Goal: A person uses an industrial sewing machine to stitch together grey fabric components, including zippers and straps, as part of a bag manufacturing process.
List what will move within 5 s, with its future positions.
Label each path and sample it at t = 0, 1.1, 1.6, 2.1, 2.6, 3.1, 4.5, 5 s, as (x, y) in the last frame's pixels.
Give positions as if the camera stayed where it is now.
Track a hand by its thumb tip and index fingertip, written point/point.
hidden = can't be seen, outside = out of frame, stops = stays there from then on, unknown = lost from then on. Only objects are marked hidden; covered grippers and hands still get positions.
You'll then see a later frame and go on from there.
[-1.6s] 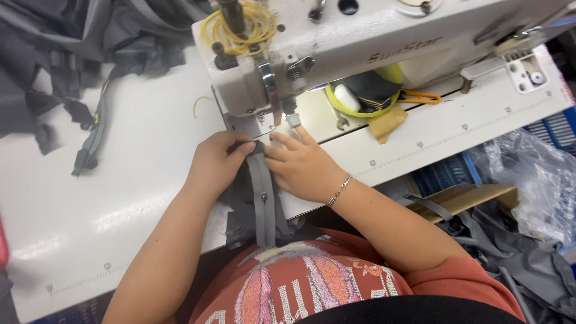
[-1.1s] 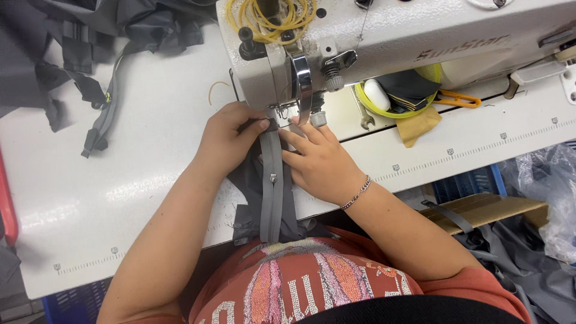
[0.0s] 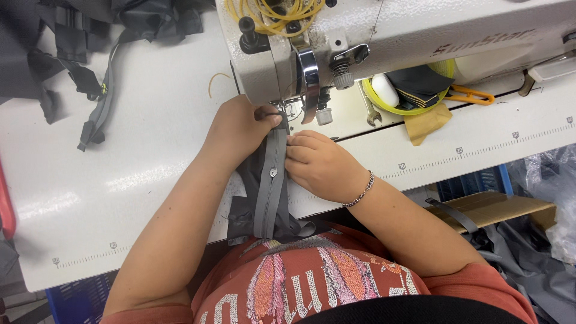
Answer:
left hand: (272, 120)/(270, 115) (276, 117)/(266, 114) (275, 111)/(264, 108) (268, 110)/(261, 107) (263, 102)/(261, 102) (262, 103)/(261, 101) (268, 105)/(261, 101) (269, 107)/(259, 103)
right hand: (282, 163)/(282, 163) (291, 157)/(292, 156) (290, 155)/(290, 152) (290, 153)/(292, 152) (287, 147)/(289, 146) (288, 148)/(290, 146) (285, 151)/(283, 147) (290, 152)/(290, 150)

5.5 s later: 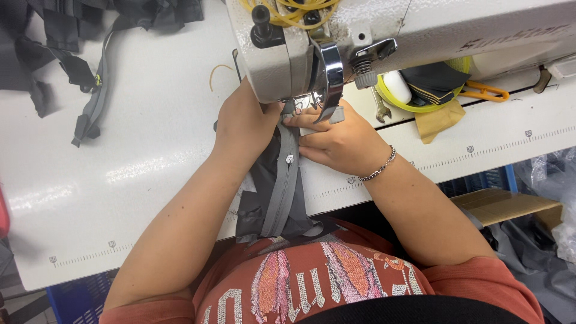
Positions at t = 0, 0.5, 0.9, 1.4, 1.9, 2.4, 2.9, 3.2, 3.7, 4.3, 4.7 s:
grey zipper strip: (287, 167) (287, 168) (287, 171) (300, 194) (337, 175) (337, 173) (346, 190) (332, 191) (309, 194) (317, 184) (300, 191)
dark grey fabric panel: (265, 171) (266, 178) (260, 188) (268, 197) (273, 179) (274, 180) (280, 197) (278, 194) (276, 192) (279, 191) (274, 194)
small grey fabric patch: hidden hidden hidden hidden hidden hidden (368, 144) (296, 142) (289, 138) (297, 133) (295, 127)
left hand: (273, 98)/(265, 91) (277, 111)/(274, 106) (273, 150)/(286, 133) (289, 154)/(295, 137) (280, 145)/(290, 134) (281, 146)/(290, 135) (296, 140)/(303, 122) (281, 137)/(287, 119) (283, 128)/(281, 125) (288, 153)/(288, 130) (279, 145)/(288, 131)
right hand: (296, 145)/(296, 145) (296, 155)/(296, 154) (295, 199)/(292, 200) (318, 220)/(308, 216) (456, 66)/(465, 84) (467, 59)/(458, 74) (365, 153)/(353, 143) (312, 167)/(304, 164) (301, 185)/(290, 175) (308, 164)/(295, 151) (295, 174)/(287, 150)

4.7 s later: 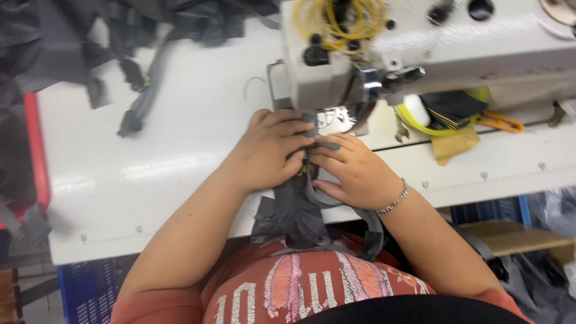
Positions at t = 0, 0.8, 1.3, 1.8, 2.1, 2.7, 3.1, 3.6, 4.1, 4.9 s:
grey zipper strip: (317, 196) (336, 145) (320, 202) (316, 208) (313, 211) (314, 211) (315, 211) (321, 210) (321, 208) (327, 215)
dark grey fabric panel: (292, 196) (306, 164) (289, 192) (291, 190) (290, 194) (291, 194) (291, 193) (296, 196) stops
small grey fabric patch: (319, 137) (352, 127) (310, 144) (308, 156) (315, 152) (323, 153) stops
left hand: (302, 151)/(311, 140) (318, 131)/(331, 121) (296, 146)/(308, 142) (292, 144)/(310, 134) (299, 144)/(313, 133) (315, 150)/(318, 135) (316, 149)/(319, 133) (318, 144)/(320, 129) (319, 144)/(320, 129) (316, 150)/(318, 135)
right hand: (314, 180)/(309, 157) (349, 138)/(332, 125) (317, 165)/(316, 163) (317, 164)/(316, 164) (316, 168)/(315, 167) (317, 165)/(317, 165) (318, 163)/(313, 162) (322, 157)/(318, 159) (321, 156)/(317, 158) (320, 171)/(319, 167)

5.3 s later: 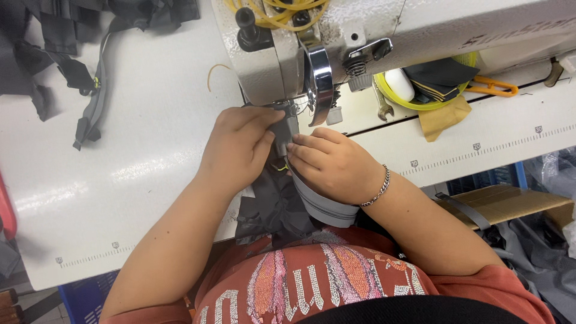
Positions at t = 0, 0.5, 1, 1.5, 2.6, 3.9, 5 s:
grey zipper strip: (313, 202) (318, 198) (332, 186) (335, 187) (310, 209) (310, 204) (314, 188)
small grey fabric patch: (285, 131) (291, 132) (291, 129) (289, 126) (292, 130) (288, 121) (288, 115)
left hand: (274, 129)/(282, 116) (286, 145)/(288, 133) (285, 146)/(289, 135) (282, 140)/(285, 134) (283, 147)/(287, 137) (288, 153)/(295, 138) (288, 132)/(292, 122)
right hand: (294, 162)/(292, 160) (296, 160)/(296, 161) (297, 158)/(303, 160) (298, 166)/(305, 159) (310, 170)/(292, 164) (297, 167)/(290, 162) (292, 158)/(293, 143)

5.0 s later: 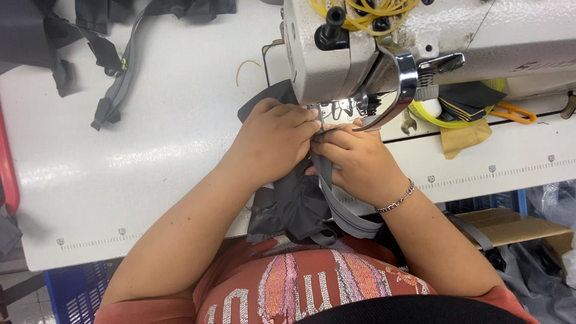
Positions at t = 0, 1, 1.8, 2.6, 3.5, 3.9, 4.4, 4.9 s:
grey zipper strip: (330, 195) (314, 194) (317, 189) (318, 206) (312, 211) (311, 210) (316, 211) (306, 210)
dark grey fabric panel: (290, 184) (290, 181) (290, 182) (282, 165) (284, 189) (285, 193) (288, 194) (279, 194)
small grey fabric patch: (315, 120) (317, 125) (309, 121) (306, 121) (305, 113) stops
left hand: (311, 136)/(315, 128) (300, 136)/(303, 131) (294, 155)/(292, 149) (298, 208)/(296, 199) (304, 139)/(308, 136) (305, 148)/(309, 141) (306, 153)/(310, 143) (303, 153)/(307, 146)
right hand: (310, 162)/(313, 148) (323, 157)/(303, 151) (329, 151)/(309, 149) (320, 167)/(301, 161) (316, 190)/(304, 180) (319, 187)/(304, 181) (327, 205)/(307, 186) (318, 196)/(301, 183)

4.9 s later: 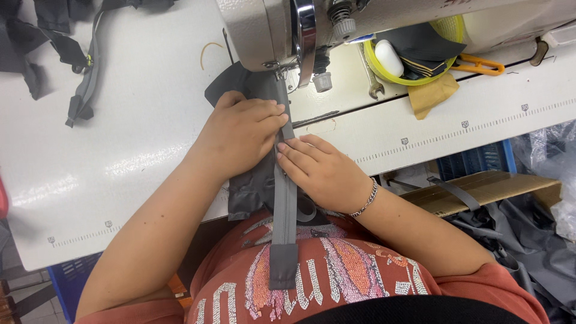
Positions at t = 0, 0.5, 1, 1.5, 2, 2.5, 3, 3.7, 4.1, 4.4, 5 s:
grey zipper strip: (285, 184) (285, 185) (296, 184) (296, 182) (297, 178) (297, 162) (292, 148) (291, 142) (290, 136) (290, 135) (281, 132)
dark grey fabric panel: (256, 171) (257, 170) (267, 176) (271, 177) (271, 177) (269, 164) (265, 151) (264, 146) (264, 140) (261, 137) (254, 134)
left hand: (276, 128)/(281, 121) (277, 130)/(282, 124) (283, 141)/(291, 132) (284, 145)/(292, 134) (287, 144)/(294, 131) (285, 126)/(289, 115) (279, 109)/(280, 102) (276, 105)/(279, 99) (275, 100)/(275, 96) (272, 97)/(276, 93) (270, 93)/(277, 89)
right hand: (295, 169)/(277, 158) (294, 170)/(276, 157) (301, 164)/(284, 157) (308, 163)/(289, 159) (316, 158)/(293, 156) (314, 142)/(291, 141) (309, 130)/(284, 125) (306, 127)/(283, 121) (305, 121)/(281, 114) (303, 120)/(281, 111) (291, 119)/(273, 107)

